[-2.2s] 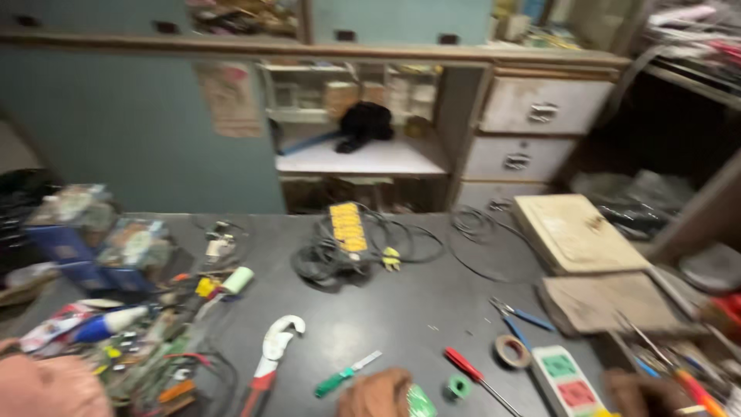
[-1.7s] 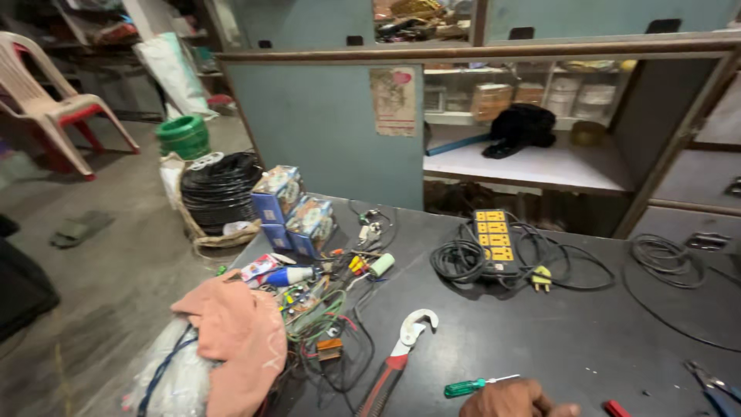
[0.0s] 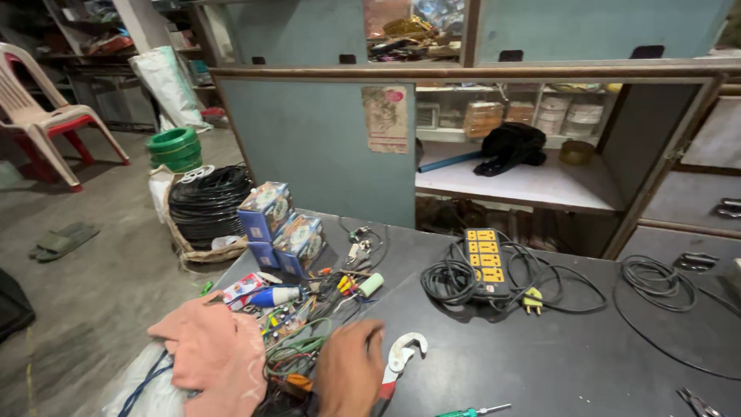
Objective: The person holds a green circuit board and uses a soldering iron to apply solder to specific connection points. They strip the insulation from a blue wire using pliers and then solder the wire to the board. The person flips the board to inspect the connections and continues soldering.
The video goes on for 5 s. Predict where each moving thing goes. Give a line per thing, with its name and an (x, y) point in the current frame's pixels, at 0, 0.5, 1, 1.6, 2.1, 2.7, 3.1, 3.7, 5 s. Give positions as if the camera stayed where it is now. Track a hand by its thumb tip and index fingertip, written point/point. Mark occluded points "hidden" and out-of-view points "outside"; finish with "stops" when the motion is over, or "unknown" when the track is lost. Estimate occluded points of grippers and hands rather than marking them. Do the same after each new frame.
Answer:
short blue wire: hidden hidden (480, 402) outside outside hidden hidden hidden hidden
left hand: (373, 331)/(372, 323) (383, 304)/(378, 299) (457, 380)/(464, 382) outside outside outside outside outside outside

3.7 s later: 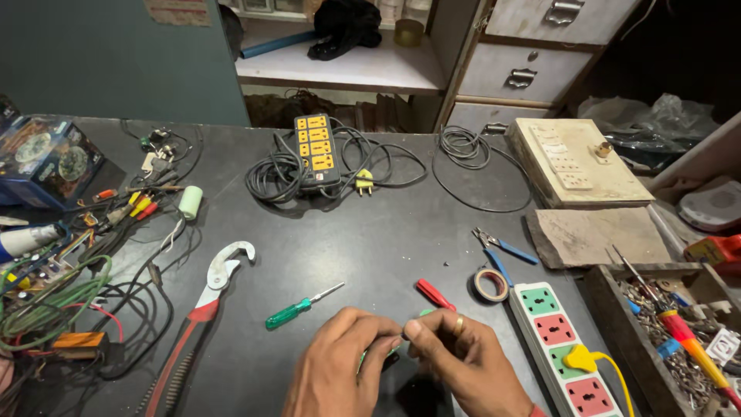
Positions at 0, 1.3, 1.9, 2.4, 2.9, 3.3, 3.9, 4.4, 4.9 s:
green circuit board: (368, 358) (380, 338) (380, 340) (377, 337) (379, 336) (377, 333) (390, 335) (389, 339) (388, 344)
short blue wire: hidden hidden hidden hidden (397, 356) hidden hidden hidden (416, 348)
left hand: (391, 341)/(393, 325) (382, 360)/(381, 346) (378, 350)/(376, 337) (387, 364)/(387, 353) (387, 364)/(384, 352) (388, 362)/(387, 350) (388, 347)/(385, 337) (401, 352)/(403, 341) (401, 355)/(412, 337)
right hand: (416, 330)/(410, 340) (429, 323)/(437, 301) (422, 329)/(437, 299) (425, 329)/(434, 302) (420, 347)/(419, 330) (422, 342)/(418, 320) (462, 318)/(471, 295) (443, 368)/(436, 332) (429, 350)/(428, 343)

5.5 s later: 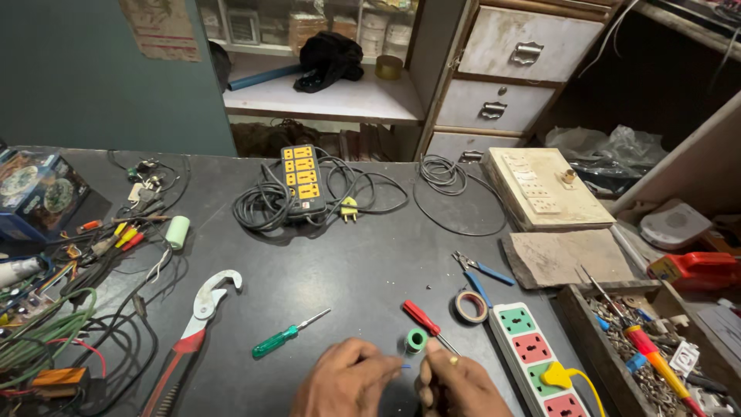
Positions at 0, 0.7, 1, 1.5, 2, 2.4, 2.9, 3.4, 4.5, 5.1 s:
short blue wire: (404, 367) (390, 341) (383, 342) (368, 370) (368, 374) (367, 382) (368, 382) stops
blue-handled cutting pliers: (472, 269) (478, 263) (491, 251) (407, 377) (401, 380) (398, 386) (397, 384) (397, 382) (398, 380) (404, 377)
left hand: (387, 370)/(399, 365) (388, 346)/(387, 332) (383, 346)/(381, 335) (385, 351)/(381, 349) (385, 354)/(383, 352) (384, 365)/(382, 357) (385, 363)/(384, 355) (386, 365)/(386, 356) (387, 364)/(385, 356) (394, 361)/(393, 355)
right hand: (429, 345)/(426, 377) (467, 269)/(487, 249) (480, 246)/(491, 235) (422, 364)/(408, 366) (415, 367)/(395, 358) (408, 376)/(390, 366) (405, 372)/(387, 359) (408, 365)/(392, 372) (409, 368)/(400, 372) (417, 360)/(397, 407)

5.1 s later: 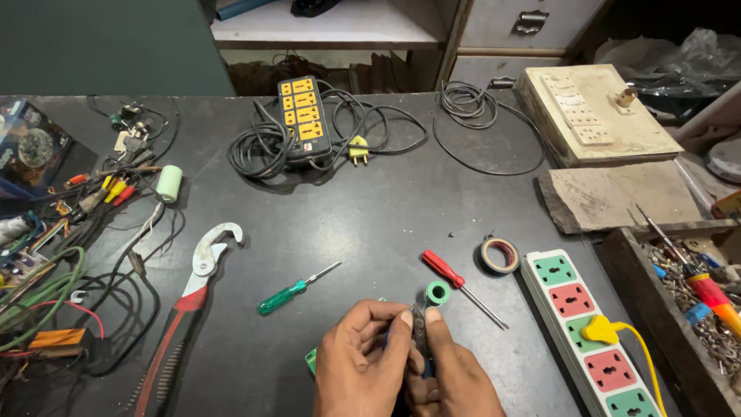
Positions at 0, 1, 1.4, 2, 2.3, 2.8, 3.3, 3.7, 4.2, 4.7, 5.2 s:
short blue wire: (386, 336) hidden hidden hidden (384, 328) (372, 334) (369, 352) (361, 285) (365, 288) (364, 300) (372, 300)
blue-handled cutting pliers: (421, 334) (415, 317) (414, 318) (423, 320) (421, 315) (415, 321) (485, 269) (447, 317) (443, 324) (461, 310) (451, 327)
left hand: (409, 318)/(409, 310) (403, 306)/(405, 297) (396, 313)/(399, 293) (402, 319)/(404, 303) (407, 307)/(408, 303) (397, 312)/(394, 305) (396, 312)/(393, 306) (362, 296)/(365, 290) (374, 295)/(374, 295) (392, 301)/(391, 296) (397, 306)/(393, 296)
right hand: (436, 312)/(414, 362) (429, 321)/(423, 302) (426, 318)/(417, 323) (438, 324)/(433, 329) (434, 333)/(436, 307) (428, 320)/(415, 325) (480, 271)/(463, 300) (417, 310)/(413, 326) (401, 326)/(403, 332) (430, 305)/(420, 312) (415, 321)/(414, 321)

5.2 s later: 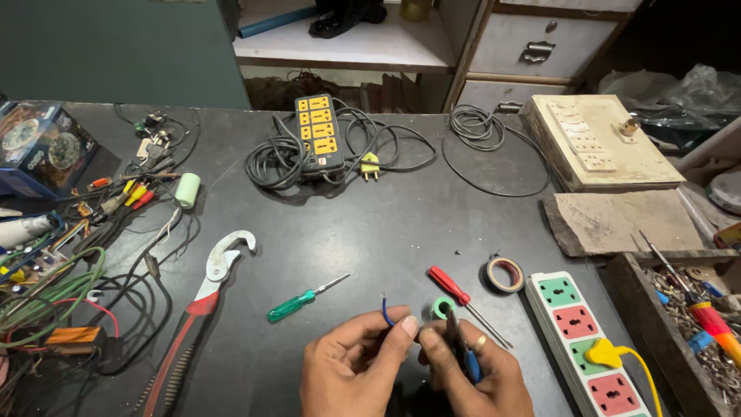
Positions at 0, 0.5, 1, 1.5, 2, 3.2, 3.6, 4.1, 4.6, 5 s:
short blue wire: (387, 314) (378, 312) (411, 335) (410, 340) (409, 347) (413, 343) (405, 332) (395, 317) (405, 321) (404, 324)
blue-handled cutting pliers: (461, 344) (478, 329) (468, 366) (465, 356) (455, 372) (457, 337) (453, 338) (433, 335) (417, 332) (415, 332)
left hand: (412, 320)/(406, 311) (404, 314)/(398, 304) (381, 312)/(395, 321) (392, 347)/(398, 335) (393, 357)/(405, 337) (393, 354)/(408, 338) (388, 359)/(407, 339) (390, 330)/(392, 306) (396, 329)/(400, 305) (398, 330)/(402, 306)
right hand: (426, 336)/(424, 336) (440, 332)/(435, 320) (437, 347)/(431, 331) (427, 350)/(426, 339) (448, 373)/(424, 342) (426, 340)/(429, 357) (423, 341)/(430, 363) (437, 320)/(423, 329) (417, 335)/(410, 335) (416, 337)/(411, 342)

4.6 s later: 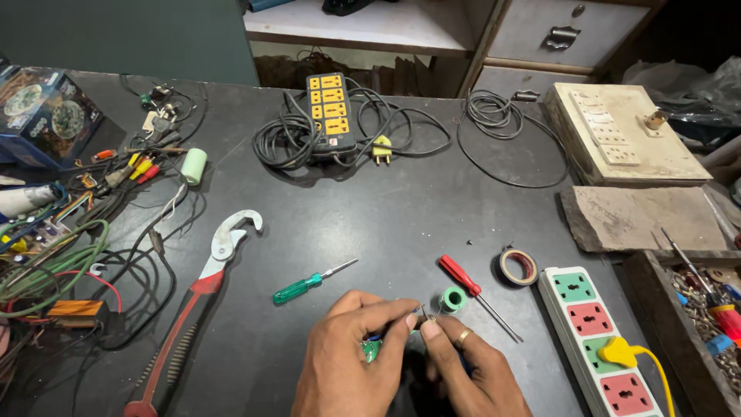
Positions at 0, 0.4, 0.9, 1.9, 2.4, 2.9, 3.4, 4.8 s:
short blue wire: (417, 310) (416, 313) (419, 315) (418, 319) hidden hidden hidden (404, 344)
blue-handled cutting pliers: (426, 322) (425, 322) (426, 330) (422, 332) (424, 332) (429, 349) (423, 345) (505, 315)
left hand: (408, 318)/(412, 294) (410, 319)/(414, 295) (408, 324)/(416, 303) (404, 329)/(414, 307) (406, 332)/(414, 312) (408, 330)/(419, 312) (409, 330)/(415, 314) (414, 351)/(409, 338)
right hand: (427, 325)/(419, 325) (426, 327)/(420, 331) (432, 342)/(432, 313) (442, 326)/(427, 334) (438, 327)/(431, 333) (429, 360)/(431, 332) (436, 325)/(424, 338) (505, 287)/(534, 283)

